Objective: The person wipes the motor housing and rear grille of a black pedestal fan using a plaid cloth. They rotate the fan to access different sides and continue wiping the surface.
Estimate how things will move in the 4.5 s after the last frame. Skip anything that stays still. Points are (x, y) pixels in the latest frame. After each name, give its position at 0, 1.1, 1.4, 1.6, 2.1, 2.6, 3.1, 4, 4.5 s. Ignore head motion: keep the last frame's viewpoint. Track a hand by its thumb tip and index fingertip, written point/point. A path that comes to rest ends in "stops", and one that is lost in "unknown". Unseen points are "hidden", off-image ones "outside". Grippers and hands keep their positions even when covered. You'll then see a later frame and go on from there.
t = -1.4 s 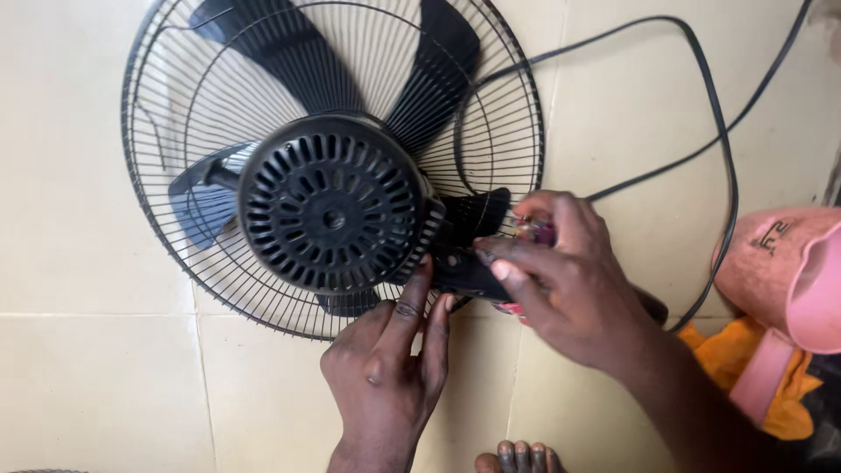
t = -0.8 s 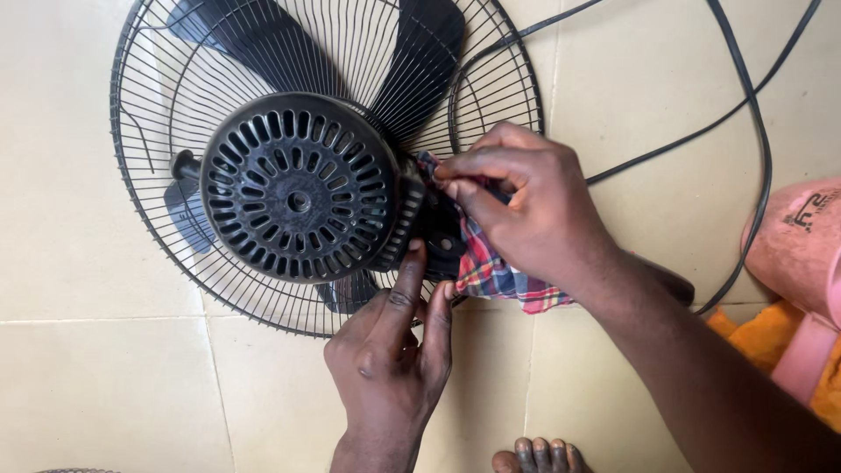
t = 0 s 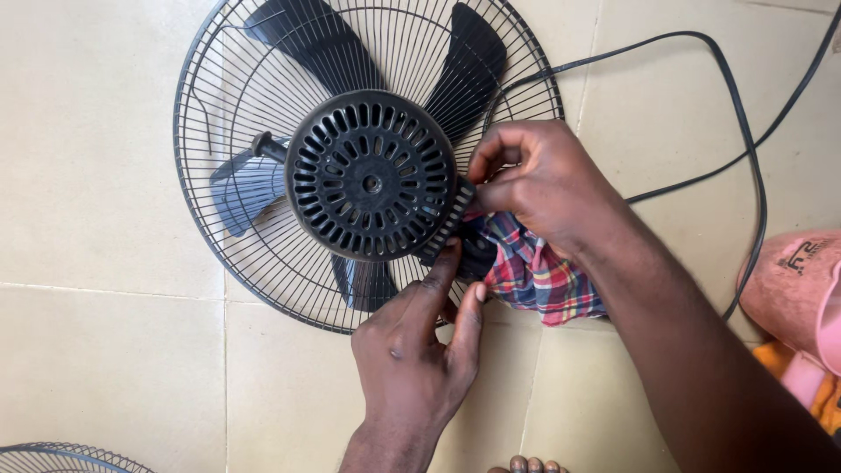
plaid cloth: (532, 265) (517, 258) (511, 267) (517, 270) (511, 269) (513, 274) (517, 265) (524, 263) (544, 240)
right hand: (478, 204)/(471, 179) (487, 192)/(483, 169) (472, 213)/(473, 197) (463, 206)/(467, 179) (472, 213)/(470, 184) (456, 206)/(457, 195) (462, 188)/(464, 176) (472, 174)/(473, 166) (553, 232)/(549, 227)

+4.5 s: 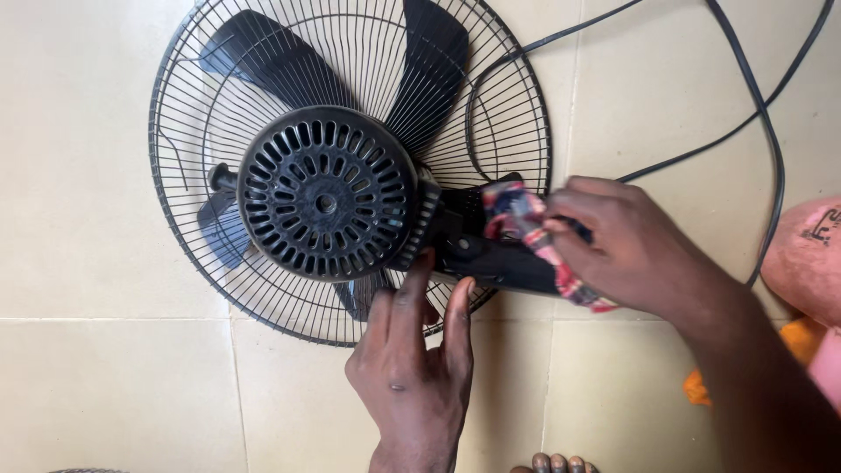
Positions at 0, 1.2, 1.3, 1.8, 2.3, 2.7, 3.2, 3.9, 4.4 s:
black pedestal fan: (348, 189) (372, 191) (373, 197) (369, 200) (369, 194) (369, 198) (363, 195) (364, 168) (375, 166)
plaid cloth: (539, 236) (602, 322) (664, 304) (628, 278) (687, 295) (705, 289) (594, 272) (633, 258) (574, 269)
left hand: (466, 283)/(427, 248) (470, 294)/(436, 270) (472, 295)/(438, 274) (468, 286)/(431, 274) (463, 289)/(431, 272) (460, 291)/(427, 271) (462, 293)/(429, 271) (472, 290)/(434, 270) (435, 305)/(441, 264)
right hand: (546, 228)/(543, 222) (614, 322)/(629, 304) (644, 289)/(662, 290) (562, 297)/(605, 239) (638, 291)/(647, 262) (639, 220)/(633, 261) (538, 312)/(570, 243) (577, 309)/(607, 239) (471, 264)/(506, 224)

